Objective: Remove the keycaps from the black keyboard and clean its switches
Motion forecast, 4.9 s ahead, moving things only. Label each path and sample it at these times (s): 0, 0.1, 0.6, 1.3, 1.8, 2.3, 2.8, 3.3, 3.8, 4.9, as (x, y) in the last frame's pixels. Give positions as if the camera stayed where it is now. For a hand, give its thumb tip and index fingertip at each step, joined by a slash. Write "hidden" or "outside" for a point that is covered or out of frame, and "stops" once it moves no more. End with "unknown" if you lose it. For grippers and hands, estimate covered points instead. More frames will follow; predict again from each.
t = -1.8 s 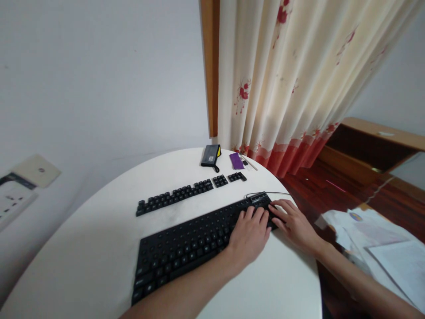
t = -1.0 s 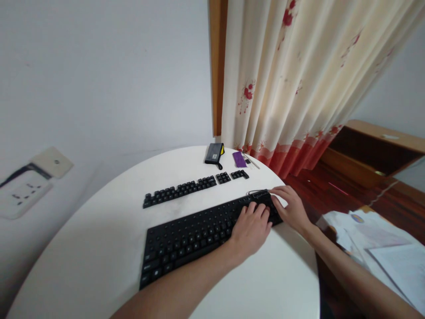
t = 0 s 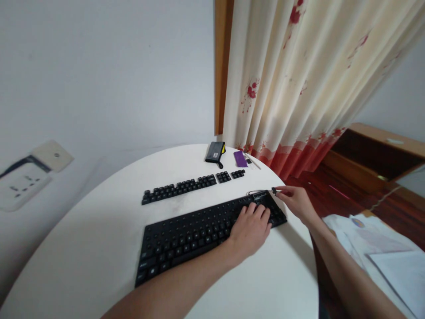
black keycap: (274, 190) (277, 198) (276, 203) (274, 206) (274, 207) hidden hidden hidden hidden hidden
left hand: (272, 224)/(270, 211) (272, 224)/(270, 211) (272, 224)/(270, 211) (272, 225)/(270, 212) (272, 225)/(270, 212) (272, 225)/(271, 212) (251, 208)/(253, 197) (135, 205)/(140, 202) (135, 209)/(140, 204) (139, 216)/(144, 203)
right hand: (277, 192)/(274, 188) (280, 200)/(278, 197) (278, 205)/(275, 201) (276, 208)/(271, 205) (276, 211)/(273, 204) (278, 210)/(275, 205) (278, 214)/(276, 207) (281, 214)/(279, 210) (254, 209)/(252, 202) (151, 214)/(152, 204)

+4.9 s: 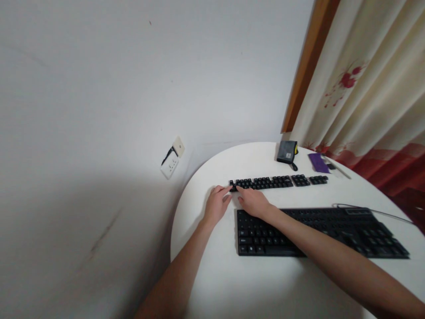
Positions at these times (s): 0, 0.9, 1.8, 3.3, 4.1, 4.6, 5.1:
black keycap: (229, 190) (240, 207) (244, 224) (243, 225) (243, 225) (243, 225) hidden
black keycap: (234, 189) (251, 207) (248, 222) (248, 226) (248, 225) (248, 225) hidden
black keycap: hidden (242, 189) (242, 189) (242, 189) (244, 188) (242, 191) (249, 200)
black keycap: hidden (246, 188) (246, 188) (246, 188) (246, 188) (245, 190) (254, 200)
left hand: (230, 196)/(233, 187) (239, 209)/(240, 210) (244, 228)/(245, 230) (244, 231)/(245, 234) (247, 191)/(249, 187) (246, 192)/(248, 190) (255, 202)/(256, 199)
right hand: (240, 197)/(238, 189) (253, 209)/(251, 209) (254, 225)/(247, 223) (254, 230)/(253, 234) (255, 227)/(252, 230) (255, 227)/(252, 230) (265, 208)/(262, 206)

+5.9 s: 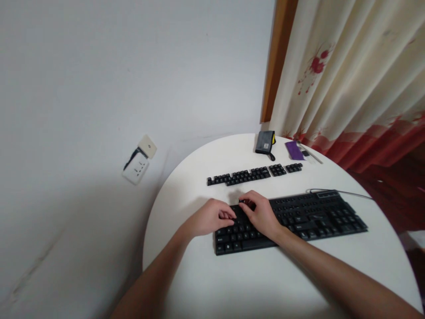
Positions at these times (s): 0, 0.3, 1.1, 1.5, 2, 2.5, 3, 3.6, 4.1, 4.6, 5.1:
black keycap: (240, 202) (240, 204) (238, 219) (237, 221) (238, 222) hidden hidden hidden hidden hidden hidden
black keycap: (228, 184) (228, 184) (228, 184) (228, 184) (228, 184) (228, 184) (228, 184) (228, 185) (227, 193) (228, 196) (238, 208)
black keycap: (232, 183) (232, 183) (232, 183) (232, 183) (232, 183) (232, 183) (232, 183) (231, 184) (230, 188) (232, 185) (254, 208)
left hand: (234, 223)/(237, 219) (233, 224)/(237, 224) (233, 225)/(237, 224) (235, 224)/(237, 224) (231, 223)/(232, 229) (231, 219)/(232, 229) (224, 190)/(229, 181) (225, 191)/(229, 182) (228, 195)/(231, 194) (229, 198)/(231, 197) (238, 210)/(242, 209)
right hand: (242, 204)/(239, 203) (241, 206)/(239, 206) (242, 222)/(237, 223) (241, 225)/(237, 228) (240, 225)/(239, 229) (241, 225)/(242, 230) (245, 222)/(237, 220) (238, 194)/(236, 183) (235, 191)/(232, 187) (235, 186)/(234, 187) (258, 209)/(253, 207)

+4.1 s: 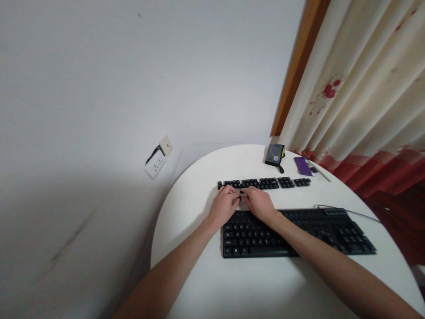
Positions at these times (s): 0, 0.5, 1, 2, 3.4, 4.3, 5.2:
black keycap: (238, 197) (239, 201) (250, 212) (256, 224) hidden hidden hidden
black keycap: (242, 193) (243, 190) (266, 213) (260, 222) hidden hidden hidden
black keycap: hidden hidden (246, 188) (246, 188) (246, 188) (248, 186) (249, 199)
black keycap: hidden hidden (250, 187) (250, 187) (250, 187) (252, 186) (254, 198)
left hand: (238, 199)/(241, 199) (239, 203)/(240, 202) (249, 214)/(252, 214) (257, 227)/(258, 231) (248, 207)/(249, 212) (253, 192)/(253, 187) (254, 200)/(256, 199)
right hand: (245, 196)/(241, 193) (245, 191)/(243, 192) (268, 216)/(263, 213) (265, 227)/(256, 224) (265, 228)/(260, 222) (272, 225)/(266, 223) (274, 220)/(267, 219)

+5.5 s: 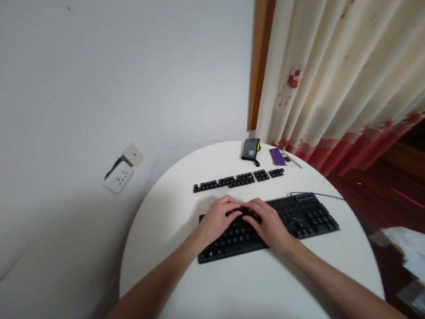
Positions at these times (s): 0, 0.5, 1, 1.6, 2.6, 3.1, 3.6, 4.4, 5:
black keycap: (237, 210) (241, 217) (241, 223) (242, 224) (241, 223) (241, 224) hidden hidden hidden
black keycap: (242, 210) (249, 207) (246, 217) (245, 222) (244, 221) (245, 222) hidden hidden hidden
left hand: (241, 211)/(245, 211) (242, 221)/(247, 214) (242, 225)/(245, 223) (242, 224)/(246, 225) (243, 224)/(243, 225) (242, 225)/(241, 224) (243, 219)/(240, 224) (235, 191)/(238, 187) (234, 193)/(238, 185)
right hand: (246, 217)/(242, 209) (252, 208)/(247, 209) (249, 219)/(246, 221) (249, 220)/(246, 223) (248, 218)/(246, 221) (248, 219)/(247, 222) (247, 218)/(247, 221) (250, 212)/(250, 217) (259, 201)/(258, 208)

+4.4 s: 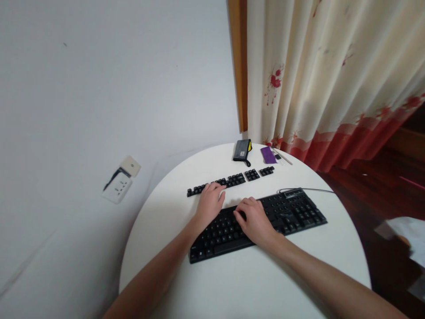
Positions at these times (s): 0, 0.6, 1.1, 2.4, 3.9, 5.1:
black keycap: (221, 188) (224, 188) (225, 193) (237, 206) (241, 218) (240, 219)
black keycap: (225, 187) (227, 187) (229, 192) (244, 195) (244, 216) (243, 217)
left hand: (223, 192)/(227, 188) (224, 195)/(227, 186) (228, 194)/(230, 192) (235, 211)/(241, 208) (242, 223)/(245, 225) (241, 219)/(241, 225)
right hand: (236, 212)/(236, 217) (243, 201)/(242, 207) (244, 200)/(243, 205) (245, 198)/(243, 194) (248, 219)/(245, 220) (247, 218)/(246, 220)

